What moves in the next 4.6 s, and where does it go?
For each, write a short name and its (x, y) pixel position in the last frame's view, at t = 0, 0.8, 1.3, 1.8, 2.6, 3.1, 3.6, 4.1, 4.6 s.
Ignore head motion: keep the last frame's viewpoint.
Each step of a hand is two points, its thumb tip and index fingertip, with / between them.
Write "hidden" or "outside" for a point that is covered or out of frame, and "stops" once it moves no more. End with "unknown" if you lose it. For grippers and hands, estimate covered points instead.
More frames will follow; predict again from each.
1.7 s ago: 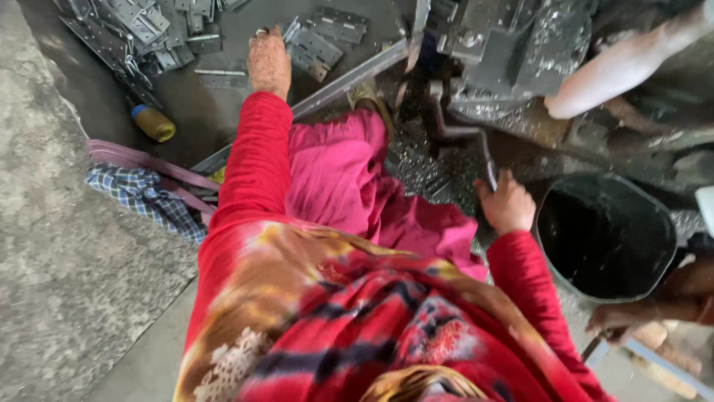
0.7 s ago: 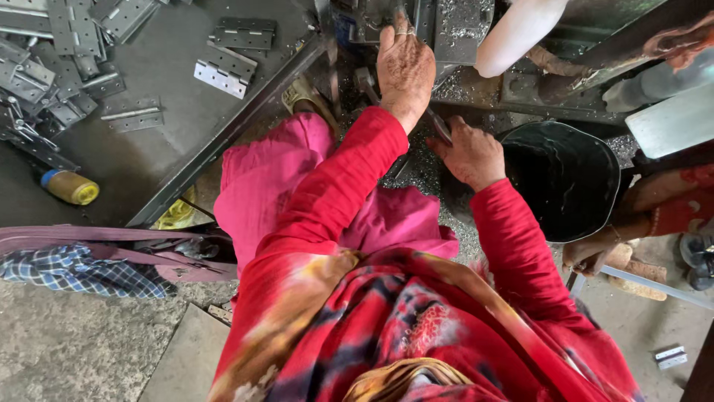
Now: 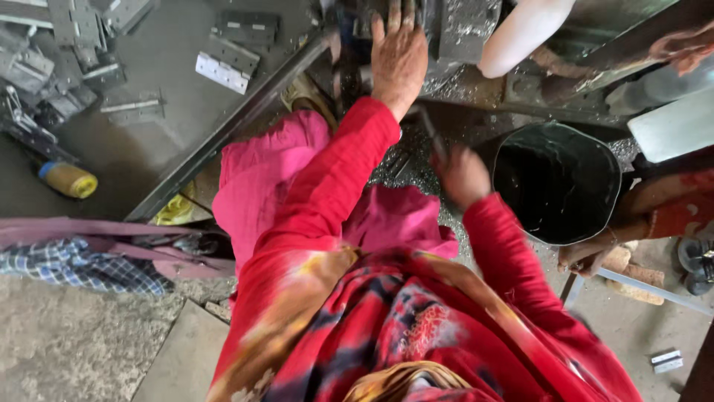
steel hinge: hidden hidden hidden (417, 63) (410, 16) (407, 18) (406, 9) hidden hidden
left hand: (416, 40)/(413, 25) (416, 25)/(412, 10) (416, 17)/outside (401, 90)/(405, 79) (415, 53)/(407, 33) (416, 54)/(404, 26) (423, 31)/(408, 20) (418, 31)/(408, 10) (414, 22)/outside
right hand: (433, 152)/(453, 154) (431, 158)/(452, 158) (432, 154)/(453, 156) (449, 124)/(456, 130) (450, 122)/(457, 125) (438, 153)/(453, 143) (439, 153)/(451, 137) (432, 160)/(448, 153) (430, 165)/(448, 156)

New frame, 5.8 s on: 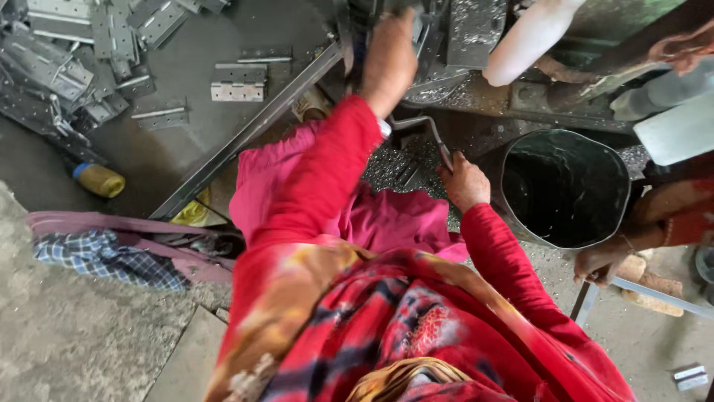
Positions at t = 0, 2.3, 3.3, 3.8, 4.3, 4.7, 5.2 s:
bent metal lever handle: (430, 122) (436, 112) (447, 114) (435, 130) (436, 122) (433, 122) (440, 123)
steel hinge: (413, 22) hidden (430, 29) (426, 51) (429, 34) hidden hidden
left hand: (400, 37)/(415, 11) (435, 25)/(437, 11) (438, 68)/(420, 54) (443, 79)/(430, 49) (429, 58)/(428, 34) (425, 53)/(427, 45) (432, 48)/(428, 31)
right hand: (436, 171)/(453, 167) (440, 162)/(461, 160) (444, 133)/(469, 122) (447, 172)/(467, 170) (446, 159)/(465, 162) stops

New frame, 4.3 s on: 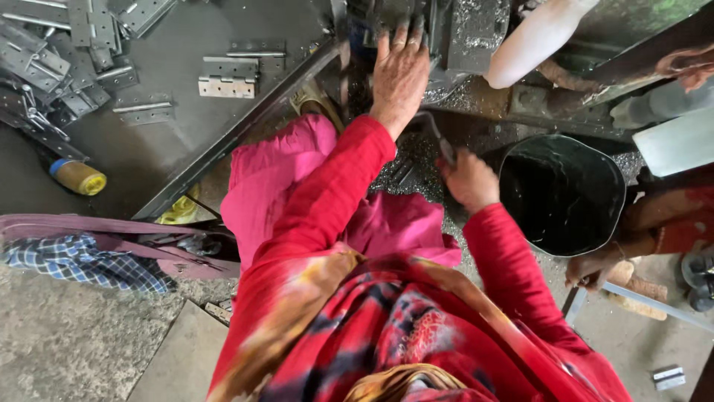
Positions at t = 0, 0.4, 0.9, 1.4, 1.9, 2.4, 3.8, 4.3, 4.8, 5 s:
steel hinge: (229, 78) (229, 78) (229, 78) (229, 78) (229, 78) (152, 87) hidden hidden hidden hidden
left hand: (423, 53)/(422, 28) (418, 48)/(420, 39) (425, 42)/(422, 23) (366, 71)/(373, 55) (219, 110)/(201, 66) (201, 95)/(185, 85) (427, 49)/(425, 40) (426, 37)/(424, 19) unknown
right hand: (439, 159)/(458, 161) (434, 161)/(452, 165) (439, 161)/(458, 163) (435, 172)/(454, 171) (431, 171)/(451, 170) (433, 167)/(453, 171) (441, 152)/(461, 157) (434, 163)/(452, 165) (434, 159)/(450, 164) (440, 151)/(467, 139)

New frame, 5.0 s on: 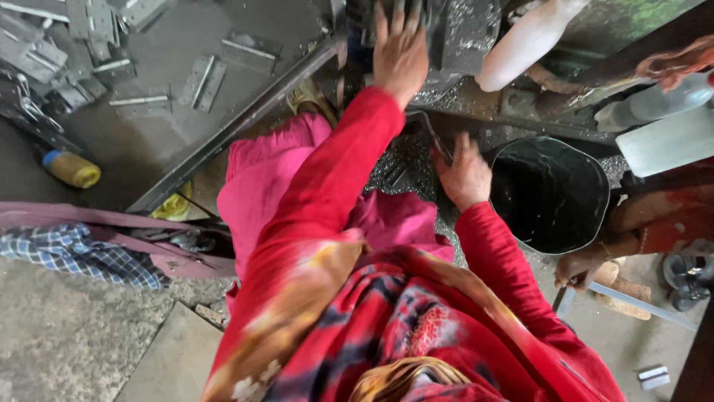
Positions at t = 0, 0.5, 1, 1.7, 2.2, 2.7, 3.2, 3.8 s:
bent metal lever handle: (425, 118) (445, 123) (441, 118) (433, 124) (423, 127) (427, 112) (427, 120) (427, 113)
steel hinge: hidden (460, 16) (427, 33) (428, 48) hidden hidden hidden hidden
left hand: (424, 41)/(419, 23) (448, 33)/(455, 12) (423, 71)/(420, 63) (427, 74)/(426, 36) (418, 61)/(416, 41) (419, 51)/(418, 39) (414, 35)/(416, 25) (426, 25)/(425, 3)
right hand: (435, 150)/(461, 138) (454, 107)/(483, 94) (447, 112)/(471, 106) (434, 156)/(455, 154) (432, 156)/(449, 160) (432, 160)/(449, 160) (435, 156)/(451, 159) (427, 163)/(445, 161)

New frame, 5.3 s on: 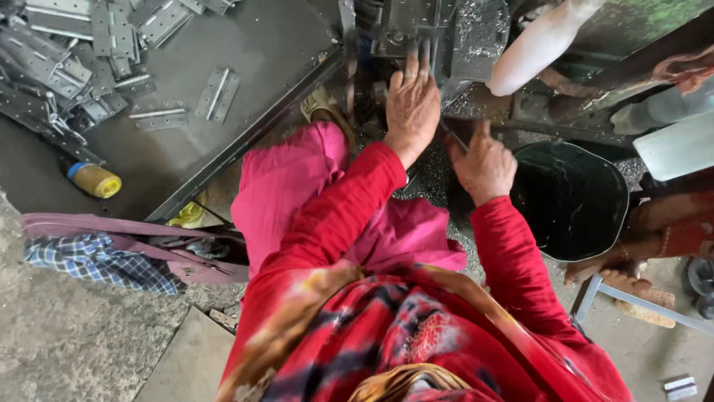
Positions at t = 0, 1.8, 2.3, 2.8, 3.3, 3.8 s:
bent metal lever handle: (448, 131) (432, 126) (449, 127) (450, 128) (448, 126) (439, 116)
steel hinge: (428, 54) hidden (472, 21) (450, 71) (436, 51) hidden
left hand: (431, 77)/(424, 66) (432, 35)/(433, 22) (440, 55)/(456, 32) (432, 91)/(417, 75) (422, 78)/(420, 62) (428, 41)/(420, 29)
right hand: (449, 133)/(489, 115) (437, 172)/(456, 173) (465, 111)/(496, 96) (464, 117)/(494, 107) (460, 116)/(486, 109) (445, 149)/(468, 153)

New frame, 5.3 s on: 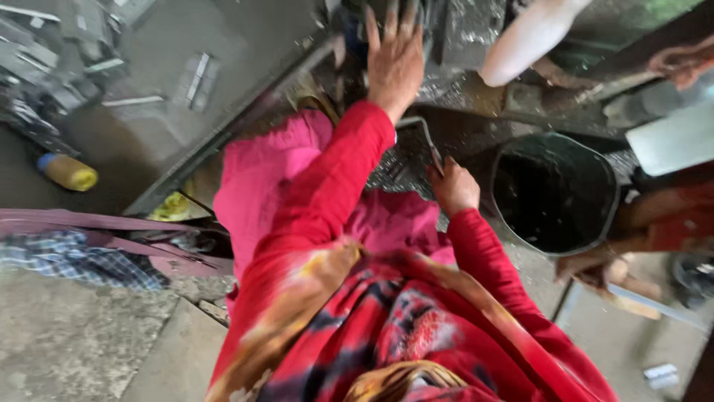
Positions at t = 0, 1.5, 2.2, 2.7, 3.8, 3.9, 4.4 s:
bent metal lever handle: (423, 123) (440, 97) (431, 107) (421, 100) (417, 98) (416, 110) (441, 107)
steel hinge: (197, 80) (258, 33) (399, 2) hidden hidden (401, 14) outside
left hand: (420, 32)/outside (264, 34)/(263, 20) (416, 32)/(409, 19) (414, 23)/(415, 6) outside (410, 42)/(406, 13) (442, 14)/(444, 5)
right hand: (428, 162)/(445, 164) (446, 150)/(466, 146) (433, 128)/(457, 125) (430, 137)/(447, 131) (419, 147)/(444, 133) (429, 124)/(463, 103) (451, 86)/(477, 71)

